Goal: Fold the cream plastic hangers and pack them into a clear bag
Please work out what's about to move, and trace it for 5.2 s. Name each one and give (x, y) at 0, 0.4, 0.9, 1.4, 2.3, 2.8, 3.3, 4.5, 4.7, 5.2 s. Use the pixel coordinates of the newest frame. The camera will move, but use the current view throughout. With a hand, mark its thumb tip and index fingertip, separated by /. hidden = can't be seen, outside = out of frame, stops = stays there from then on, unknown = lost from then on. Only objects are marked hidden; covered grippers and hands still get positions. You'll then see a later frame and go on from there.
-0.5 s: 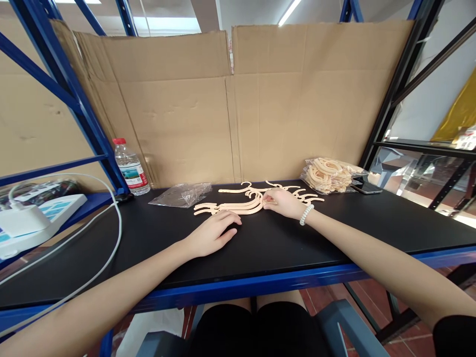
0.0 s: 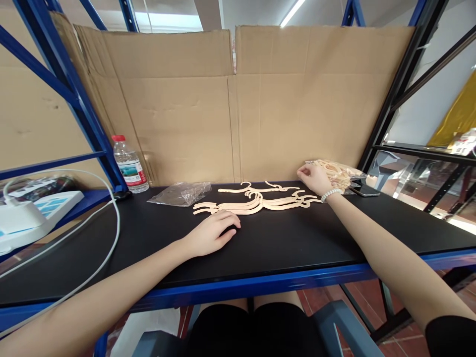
cream folding plastic hanger: (249, 188) (249, 188) (249, 188) (249, 188) (249, 188) (249, 188) (249, 188) (249, 181) (256, 164) (268, 177)
cream hanger arm end piece: (281, 186) (281, 186) (281, 186) (281, 186) (275, 185) (276, 184) (252, 175) (208, 195) (205, 195) (203, 192)
left hand: (235, 230)/(241, 231) (235, 230)/(241, 232) (235, 230)/(242, 231) (235, 230)/(241, 232) (233, 231)/(241, 232) (233, 231)/(241, 232) (236, 218)/(239, 211) (228, 204)/(224, 204) (225, 201)/(226, 201) (222, 200)/(221, 199)
right hand: (300, 173)/(297, 175) (300, 175)/(297, 176) (300, 176)/(297, 177) (295, 179)/(292, 180) (269, 186)/(276, 186) (276, 184)/(273, 183) (254, 176)/(253, 179) (265, 184)/(265, 185) (271, 176)/(271, 175) (279, 193)/(278, 190)

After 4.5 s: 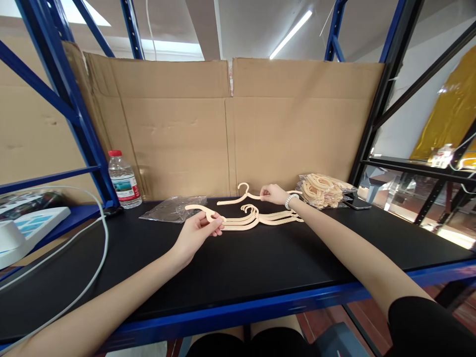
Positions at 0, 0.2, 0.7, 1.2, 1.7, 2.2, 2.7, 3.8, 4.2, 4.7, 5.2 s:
cream folding plastic hanger: (246, 195) (252, 178) (265, 192) (267, 198) (264, 201) (260, 204) (254, 201) (259, 214) (259, 222) (257, 223) (257, 218)
cream hanger arm end piece: (205, 211) (202, 211) (200, 208) (204, 208) (207, 209) (203, 210) (198, 210) (202, 232) hidden hidden hidden
left hand: (225, 220)/(221, 220) (222, 218)/(223, 217) (219, 216)/(218, 215) (219, 217)/(217, 217) (220, 221)/(216, 220) (219, 225)/(210, 224) (215, 224)/(207, 220) (188, 212)/(178, 221) (228, 239)/(226, 242) (220, 234)/(224, 238) (223, 236)/(228, 230)
right hand: (262, 198)/(262, 199) (268, 190)/(267, 189) (276, 208)/(275, 205) (275, 210)/(280, 209) (274, 209)/(277, 209) (273, 212)/(272, 211) (268, 212)/(267, 211) (275, 226)/(275, 225) (275, 231)/(277, 232) (277, 226)/(277, 227) (276, 219)/(268, 210)

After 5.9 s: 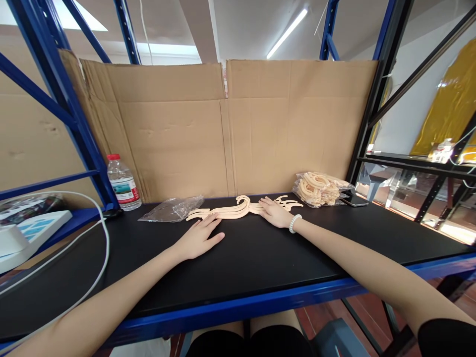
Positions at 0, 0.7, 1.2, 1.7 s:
right hand: (259, 212)/(256, 204) (263, 218)/(268, 204) (261, 222)/(261, 209) (260, 223)/(259, 211)

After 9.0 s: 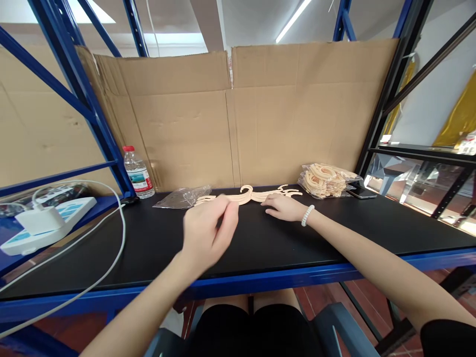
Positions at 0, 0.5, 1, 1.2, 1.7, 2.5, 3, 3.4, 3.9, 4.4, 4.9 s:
cream folding plastic hanger: (251, 198) (251, 199) (252, 200) (253, 201) (262, 179) (249, 191) (245, 188) (243, 187) (242, 185) (244, 186) (247, 215)
left hand: (230, 206)/(229, 219) (211, 209)/(213, 208) (215, 210)/(217, 207) (215, 211)/(217, 207) (226, 210)/(225, 212) (227, 209)/(229, 205) (224, 204)/(222, 205) (223, 203)/(222, 204) (224, 202)/(222, 204) (225, 199)/(223, 201) (230, 202)/(226, 205)
right hand: (267, 210)/(262, 208) (288, 196)/(281, 197) (275, 204)/(274, 203) (275, 205)/(276, 207) (283, 189)/(288, 190) (272, 200)/(271, 199) (280, 191)/(282, 193) (281, 192)/(273, 193) (275, 197)/(271, 194) (272, 197)/(269, 190) (267, 196)/(272, 191)

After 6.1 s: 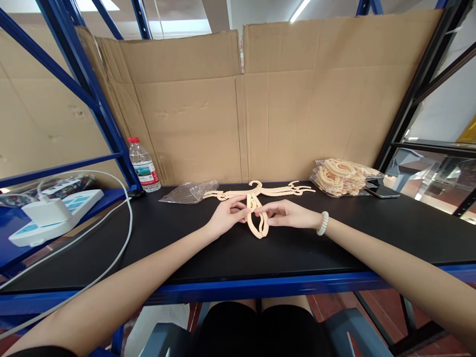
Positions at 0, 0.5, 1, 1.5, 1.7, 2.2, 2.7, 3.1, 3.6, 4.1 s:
left hand: (252, 210)/(250, 197) (245, 217)/(256, 213) (251, 222)/(261, 215) (250, 224)/(261, 218) (249, 224)/(261, 217) (248, 223)/(258, 218) (254, 233)/(262, 214) (258, 234)/(260, 214) (253, 220)/(255, 207) (233, 208)/(235, 200)
right hand: (267, 223)/(254, 214) (269, 217)/(261, 211) (271, 217)/(261, 215) (273, 215)/(259, 214) (271, 213)/(262, 216) (272, 215)/(271, 217) (269, 214)/(265, 217) (268, 221)/(262, 217) (270, 212)/(260, 211) (298, 188)/(290, 185)

